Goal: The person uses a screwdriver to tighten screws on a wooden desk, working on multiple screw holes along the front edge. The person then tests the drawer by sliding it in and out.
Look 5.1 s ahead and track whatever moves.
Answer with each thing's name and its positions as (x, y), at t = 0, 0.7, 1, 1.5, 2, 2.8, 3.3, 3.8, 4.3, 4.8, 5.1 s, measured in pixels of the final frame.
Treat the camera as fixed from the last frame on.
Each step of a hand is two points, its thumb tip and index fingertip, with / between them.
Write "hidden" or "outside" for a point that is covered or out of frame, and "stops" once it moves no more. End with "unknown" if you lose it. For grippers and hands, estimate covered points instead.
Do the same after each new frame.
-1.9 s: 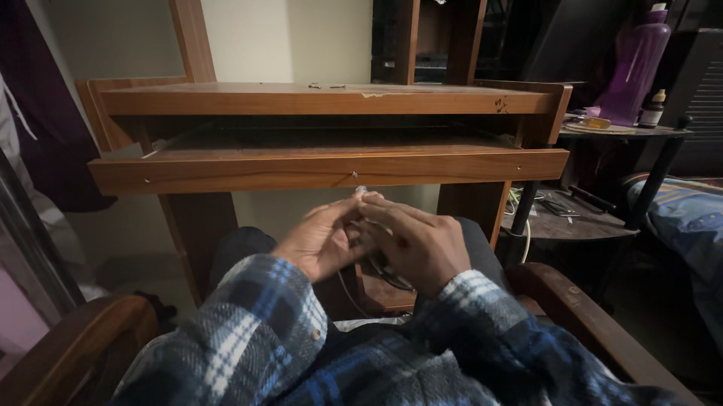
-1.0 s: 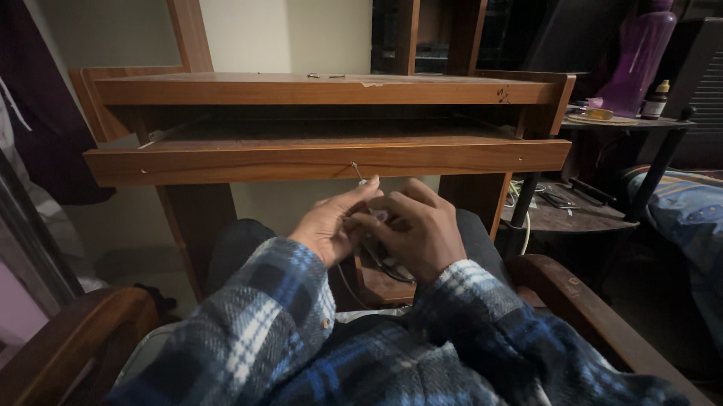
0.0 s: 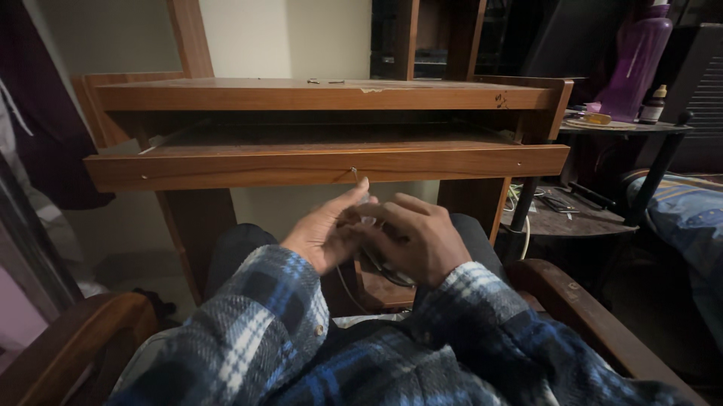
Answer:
left hand: (357, 186)/(369, 202) (365, 190)/(377, 198) (361, 194)/(377, 201) (355, 189)/(378, 189) (361, 185)/(371, 203) (356, 183)/(373, 195) (367, 185)/(372, 202) (367, 179)/(376, 200) (363, 177)/(374, 188) (359, 197)/(376, 192) (363, 190)/(366, 202)
right hand: (364, 235)/(364, 214) (370, 223)/(372, 204) (368, 225)/(375, 208) (365, 223)/(369, 203) (364, 225)/(365, 200) (368, 225)/(365, 206) (368, 221)/(365, 201) (359, 235)/(356, 200) (364, 224)/(365, 202) (369, 218)/(368, 196) (366, 229)/(371, 200)

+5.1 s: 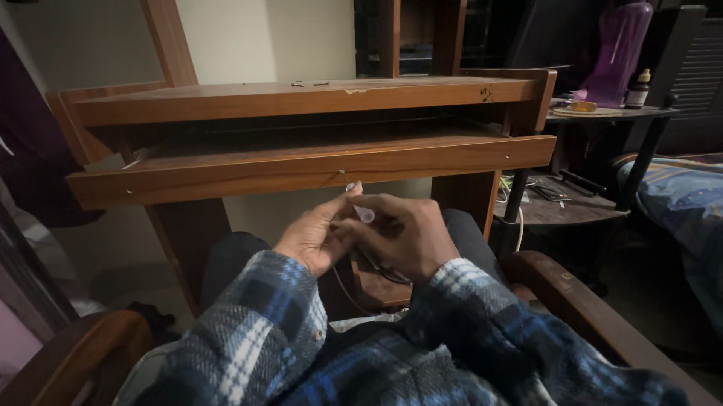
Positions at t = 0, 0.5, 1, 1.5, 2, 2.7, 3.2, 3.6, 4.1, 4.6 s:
clear-handled screwdriver: (358, 202) (355, 205) (355, 195) (351, 190) (343, 190) (351, 191) (345, 184) (348, 190) stops
left hand: (349, 190)/(353, 202) (351, 193)/(356, 194) (344, 191)/(358, 193) (335, 175)/(356, 189) (331, 177)/(352, 183) (342, 182)/(349, 198) (335, 174)/(350, 182) (345, 180)/(357, 184) (342, 175)/(350, 186) (343, 177)/(356, 188)
right hand: (352, 229)/(356, 200) (351, 232)/(347, 215) (357, 219)/(359, 194) (360, 198)/(371, 198) (334, 196)/(320, 207) (360, 177)/(340, 184) (350, 212)/(360, 208) (354, 184)/(335, 199) (350, 203)/(360, 209) (359, 187)/(342, 197)

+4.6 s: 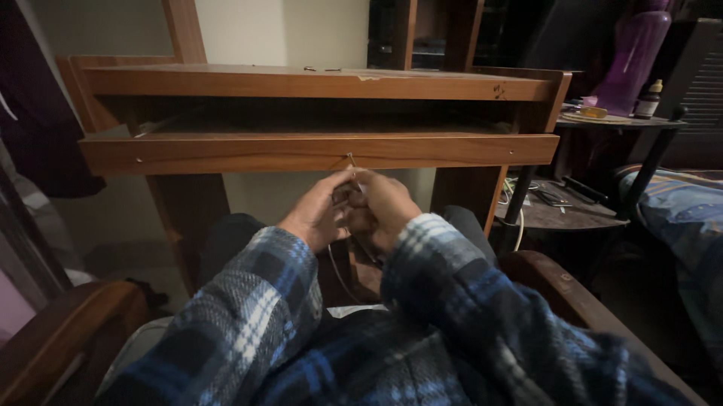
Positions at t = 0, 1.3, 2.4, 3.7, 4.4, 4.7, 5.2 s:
clear-handled screwdriver: (357, 183) (360, 174) (362, 180) (358, 192) (358, 195) stops
left hand: (351, 166)/(362, 179) (302, 139)/(306, 166) (303, 135)/(311, 162) (354, 189)/(386, 191) (344, 172)/(367, 182) (349, 159)/(354, 182) (353, 161)/(366, 176)
right hand: (366, 178)/(348, 186) (368, 195)/(374, 206) (371, 170)/(354, 183) (353, 168)/(338, 183) (345, 221)/(355, 219) (325, 220)/(341, 229) (346, 203)/(330, 235)

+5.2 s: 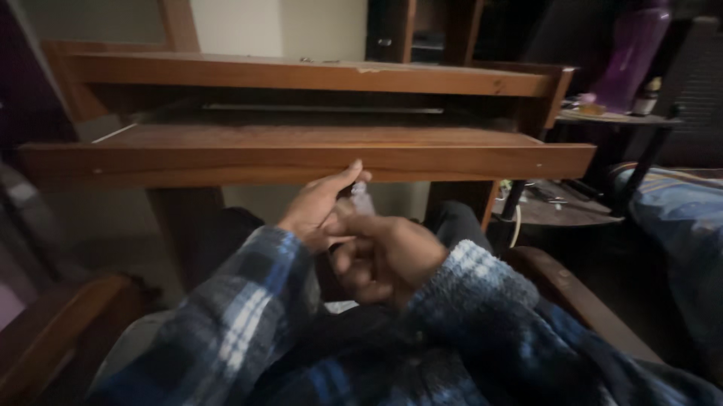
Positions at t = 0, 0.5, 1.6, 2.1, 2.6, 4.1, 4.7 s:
clear-handled screwdriver: (361, 197) (366, 192) (365, 211) (379, 190) (366, 182) (389, 196) (372, 188)
small metal screw: hidden (354, 165) (359, 164) (358, 164) (357, 162) (370, 163) (354, 165)
left hand: (358, 157)/(371, 173) (348, 185)/(369, 187) (361, 180)/(375, 191) (379, 169)/(374, 192) (357, 158)/(383, 169) (375, 170)/(377, 199) (361, 166)/(393, 177)
right hand: (351, 203)/(334, 236) (379, 188)/(364, 209) (361, 193)/(350, 221) (350, 196)/(353, 224) (362, 212)/(374, 208) (375, 179)/(352, 201) (377, 223)/(397, 220)

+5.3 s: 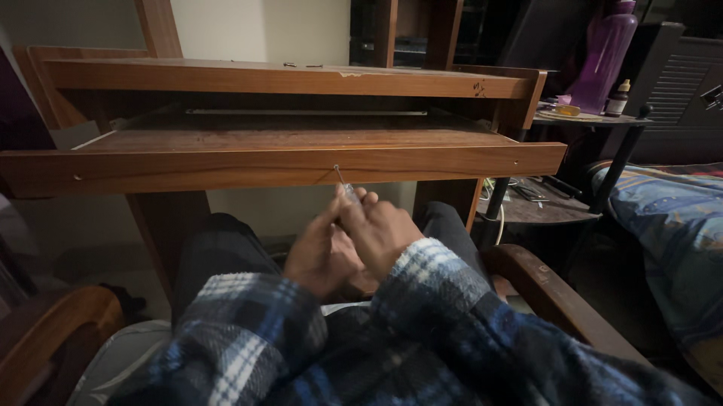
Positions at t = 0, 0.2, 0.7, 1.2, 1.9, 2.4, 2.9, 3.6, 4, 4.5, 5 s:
clear-handled screwdriver: (349, 194) (348, 186) (353, 200) (365, 170) (426, 116) (416, 112) (403, 121) (430, 114) (528, 110) (616, 181) (604, 201)
small metal screw: (336, 167) (333, 165) (328, 167) (307, 149) (246, 123) hidden hidden hidden hidden hidden hidden
left hand: (338, 195)/(359, 196) (334, 187)/(359, 192) (339, 182)/(362, 205) (316, 157)/(329, 156) (248, 122)/(248, 122) (259, 46)/(269, 31) (275, 60)/(278, 54) (154, 145)/(163, 133) (391, 179)/(395, 175) (527, 184)/(526, 187) (528, 166)/(532, 173)
right hand: (348, 229)/(343, 200) (348, 198)/(342, 210) (361, 190)/(359, 223) (396, 174)/(385, 172) (430, 85)/(433, 118) (428, 73)/(425, 99) (416, 84)/(411, 100) (447, 73)/(439, 92) (569, 74)/(570, 97) (638, 190)/(645, 188) (619, 202)/(629, 206)

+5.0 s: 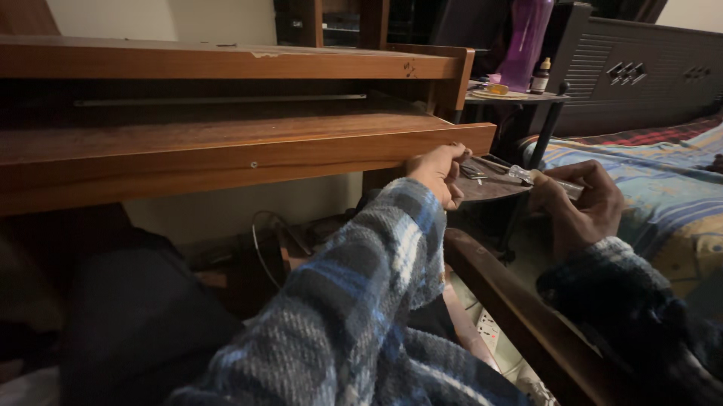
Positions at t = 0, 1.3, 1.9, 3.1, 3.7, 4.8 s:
clear-handled screwdriver: (529, 177) (509, 179) (505, 178) (500, 177) stops
left hand: (462, 146)/(465, 153) (463, 147)/(463, 154) (467, 154)/(471, 159) (465, 147)/(470, 154) (470, 150)/(480, 154) (475, 149)/(479, 153)
right hand: (540, 177)/(549, 181) (509, 188)/(525, 181) (509, 182)/(528, 167) (506, 189)/(520, 168) (506, 177)/(519, 178) (502, 174)/(506, 200)

